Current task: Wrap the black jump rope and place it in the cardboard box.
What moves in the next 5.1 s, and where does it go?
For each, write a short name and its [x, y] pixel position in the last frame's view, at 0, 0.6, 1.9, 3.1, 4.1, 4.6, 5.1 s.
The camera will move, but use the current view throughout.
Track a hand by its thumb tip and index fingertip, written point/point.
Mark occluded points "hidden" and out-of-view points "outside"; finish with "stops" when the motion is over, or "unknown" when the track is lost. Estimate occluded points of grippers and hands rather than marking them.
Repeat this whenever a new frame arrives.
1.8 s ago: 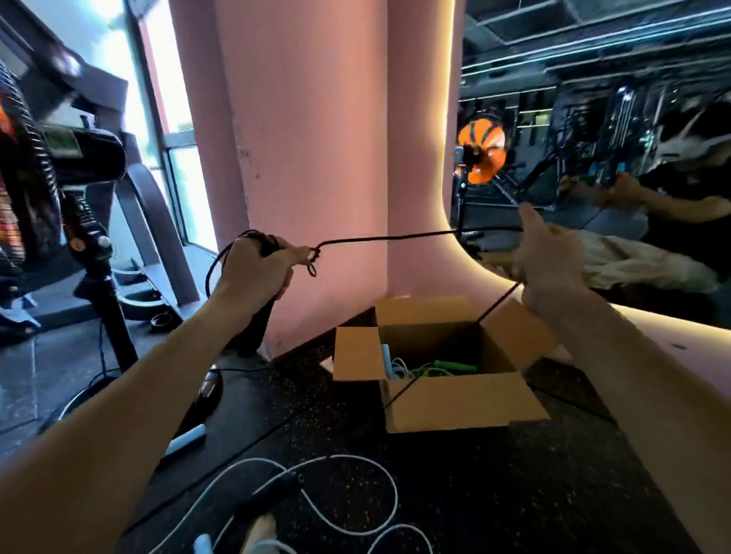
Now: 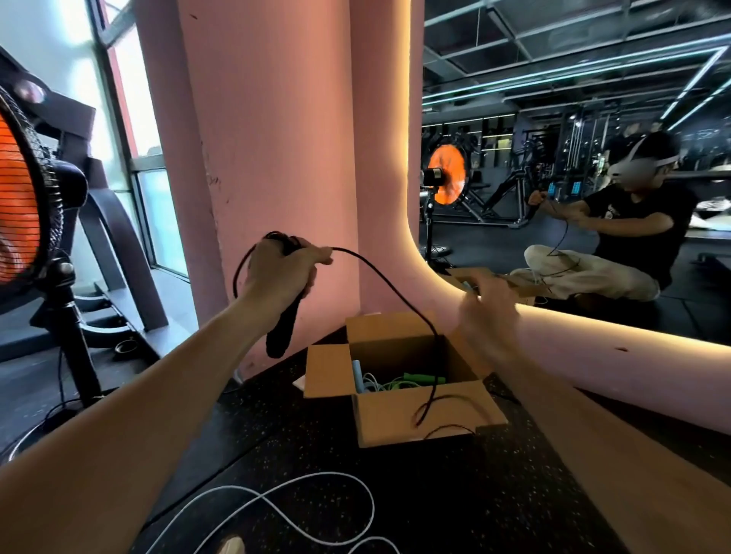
black jump rope: [286, 303] [319, 368] [316, 464] [283, 458] [295, 424] [239, 420] [270, 340]
left hand: [325, 249]/[326, 265] [379, 330]/[352, 346] [315, 381]/[319, 427] [321, 417]/[322, 452] [313, 382]/[324, 398] [263, 370]/[273, 377] [312, 326]/[315, 349]
right hand: [470, 280]/[468, 270] [341, 222]/[370, 273] [334, 412]/[345, 447] [349, 400]/[359, 422] [377, 361]/[371, 381] [459, 332]/[441, 361] [469, 299]/[461, 320]

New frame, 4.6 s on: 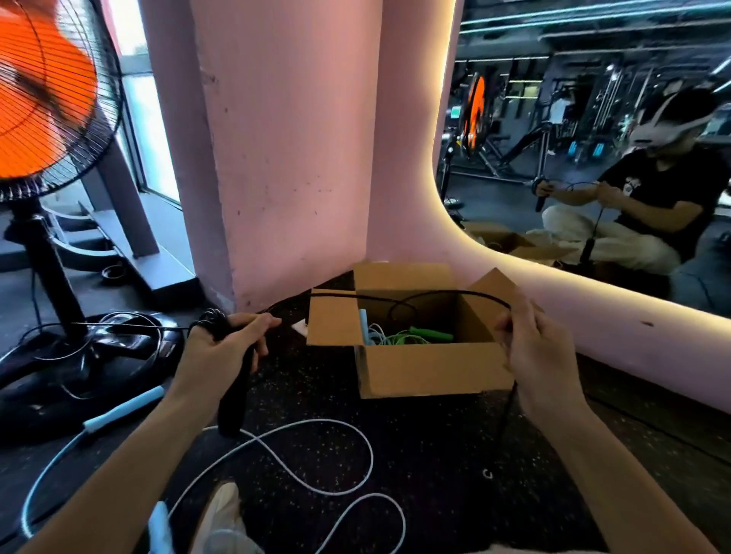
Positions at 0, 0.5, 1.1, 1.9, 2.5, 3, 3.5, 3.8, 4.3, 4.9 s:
black jump rope: [238, 371] [279, 278] [284, 147] [353, 358] [284, 329] [306, 375] [292, 288] [301, 396] [315, 390] [360, 376]
left hand: [267, 313]/[280, 323] [335, 265]/[338, 295] [354, 118]/[369, 143] [430, 315]/[404, 354] [287, 236]/[286, 277] [362, 272]/[339, 373] [305, 197]/[309, 251] [352, 273]/[359, 355] [344, 264]/[335, 325] [347, 315]/[350, 344]
right hand: [514, 290]/[487, 323] [532, 250]/[513, 276] [505, 270]/[460, 294] [383, 150]/[420, 230] [307, 386]/[333, 441] [353, 222]/[378, 286] [314, 370]/[339, 435] [324, 283]/[360, 347] [345, 302]/[317, 340] [373, 342]/[356, 345]

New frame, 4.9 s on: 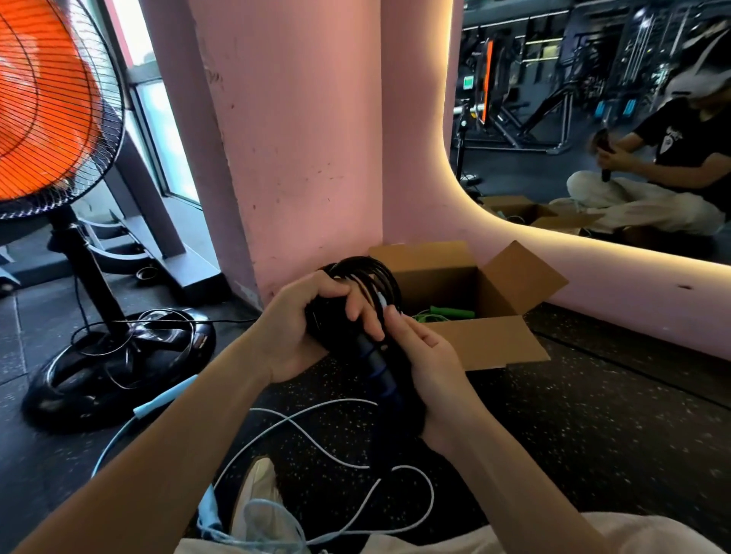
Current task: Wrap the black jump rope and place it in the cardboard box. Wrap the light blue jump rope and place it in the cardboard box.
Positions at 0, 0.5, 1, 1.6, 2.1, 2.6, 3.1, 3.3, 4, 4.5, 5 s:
black jump rope: [371, 348] [411, 301] [446, 284] [456, 317] [468, 304] hidden hidden hidden hidden hidden hidden
light blue jump rope: [291, 474] [291, 474] [291, 474] [291, 474] [291, 474] [291, 474] [291, 474] [128, 484] [301, 316] [420, 254] [405, 251]
left hand: [355, 291]/[359, 318] [393, 256]/[400, 272] [432, 268]/[433, 274] [455, 312]/[443, 313] [431, 248]/[413, 256] [232, 361]/[220, 372] [182, 524]/[212, 487] [195, 490]/[212, 471] [291, 253]/[284, 250] [368, 194]/[365, 228] [280, 95]/[279, 143]
right hand: [383, 316]/[369, 321] [420, 268]/[411, 274] [449, 270]/[446, 280] [463, 311]/[464, 305] [447, 250]/[448, 253] [294, 371]/[299, 378] [205, 453]/[204, 458] [217, 424]/[221, 431] [328, 223]/[328, 233] [470, 209]/[444, 221] [521, 285]/[527, 293]

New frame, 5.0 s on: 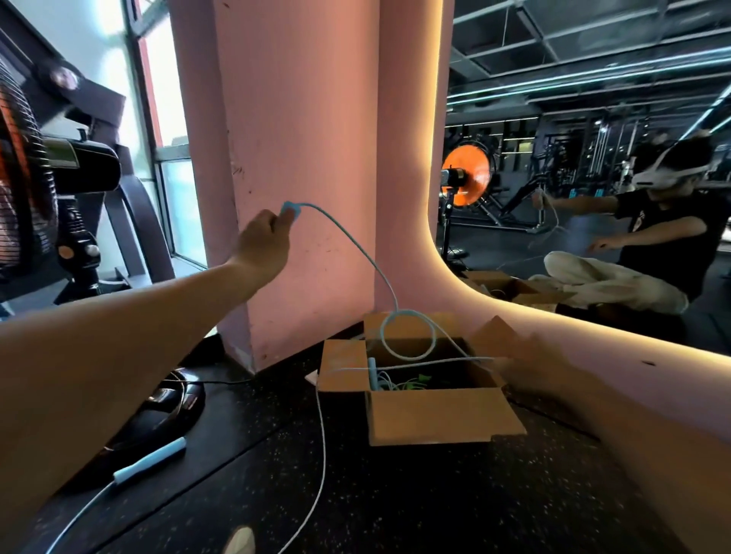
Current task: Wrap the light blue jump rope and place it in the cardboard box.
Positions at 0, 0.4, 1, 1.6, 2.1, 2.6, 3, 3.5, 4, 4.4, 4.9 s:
light blue jump rope: [388, 326] [366, 354] [389, 342] [423, 371] [394, 372] [391, 357] [392, 381] [423, 386] [358, 412] [370, 387] [358, 389]
left hand: [297, 205]/[292, 236] [366, 243]/[372, 249] [306, 237]/[311, 250] [426, 255]/[412, 289] [358, 232]/[362, 227] [399, 225]/[398, 227] [355, 249]/[363, 284] [285, 270]/[277, 307] [371, 312]/[371, 329] [394, 294]/[384, 329] [362, 348]/[369, 363]
right hand: [490, 357]/[497, 365] [383, 279]/[395, 259] [420, 269]/[418, 303] [442, 244]/[424, 259] [497, 234]/[503, 256] [410, 236]/[408, 241] [459, 204]/[447, 213] [570, 193]/[552, 193] [378, 321]/[355, 268] [388, 291]/[384, 279] [376, 380]/[374, 395]

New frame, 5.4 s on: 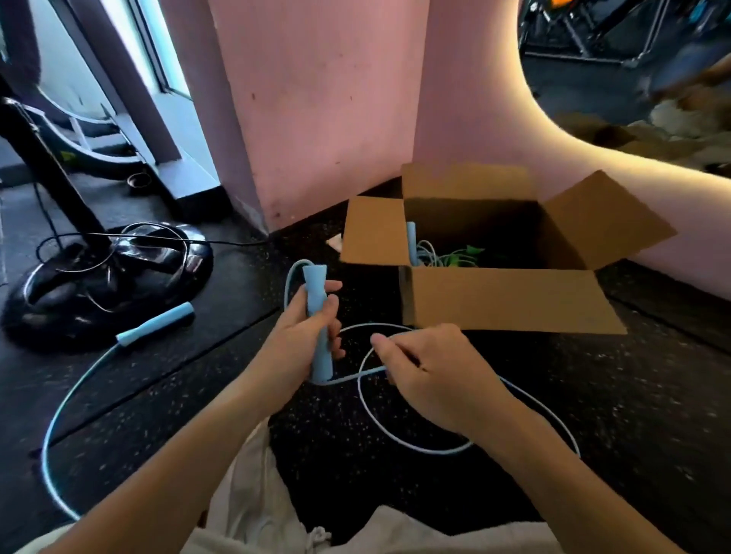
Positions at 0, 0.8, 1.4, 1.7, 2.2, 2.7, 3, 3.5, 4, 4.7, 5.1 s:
light blue jump rope: [322, 337] [318, 306] [344, 296] [377, 348] [323, 286] [367, 354] [342, 318] [318, 294] [318, 315] [327, 293] [330, 300]
left hand: [340, 291]/[353, 293] [304, 258]/[328, 257] [354, 278]/[373, 315] [382, 278]/[403, 348] [345, 280]/[349, 312] [394, 305]/[390, 355] [331, 257]/[374, 281] [286, 238]/[318, 213] [339, 310]/[331, 321] [357, 276]/[362, 300] [362, 274]/[371, 295]
right hand: [371, 335]/[414, 378] [345, 348]/[357, 388] [371, 304]/[392, 349] [416, 283]/[438, 335] [349, 324]/[379, 367] [404, 289]/[428, 346] [373, 313]/[371, 340] [374, 324]/[350, 334] [415, 290]/[395, 292] [371, 334]/[358, 278] [418, 281]/[396, 300]

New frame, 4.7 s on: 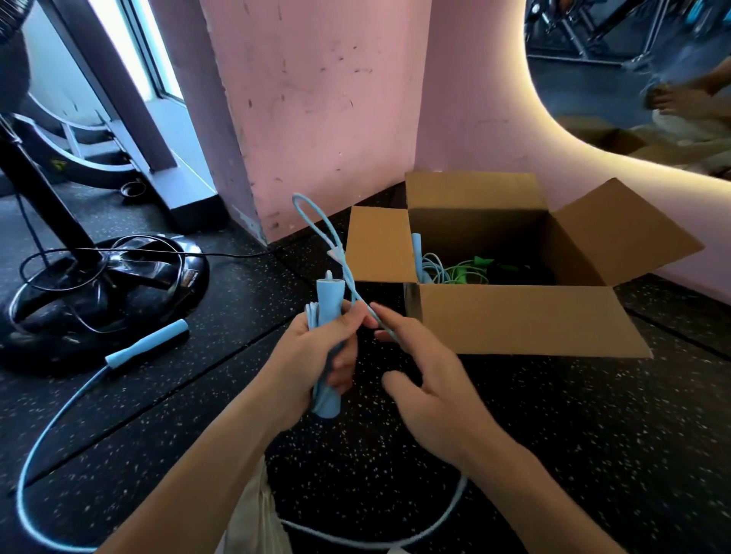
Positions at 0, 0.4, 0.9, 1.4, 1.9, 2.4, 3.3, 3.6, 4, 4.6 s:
light blue jump rope: [331, 326] [335, 333] [345, 330] [342, 324] [329, 339] [311, 318] [347, 396] [348, 408] [287, 329] [349, 385]
left hand: [365, 307]/[371, 332] [370, 303]/[380, 327] [379, 319]/[381, 330] [374, 316]/[386, 336] [364, 308]/[371, 310] [349, 307]/[347, 333] [385, 324]/[386, 427] [376, 307]/[365, 413] [240, 257]/[286, 283] [401, 364]/[385, 414]
right hand: [381, 369]/[366, 307] [432, 310]/[409, 332] [438, 300]/[429, 369] [616, 268]/[573, 279] [412, 377]/[376, 349] [468, 279]/[462, 321] [387, 352]/[402, 369] [408, 341]/[423, 371] [356, 418]/[348, 426] [405, 371]/[406, 364]

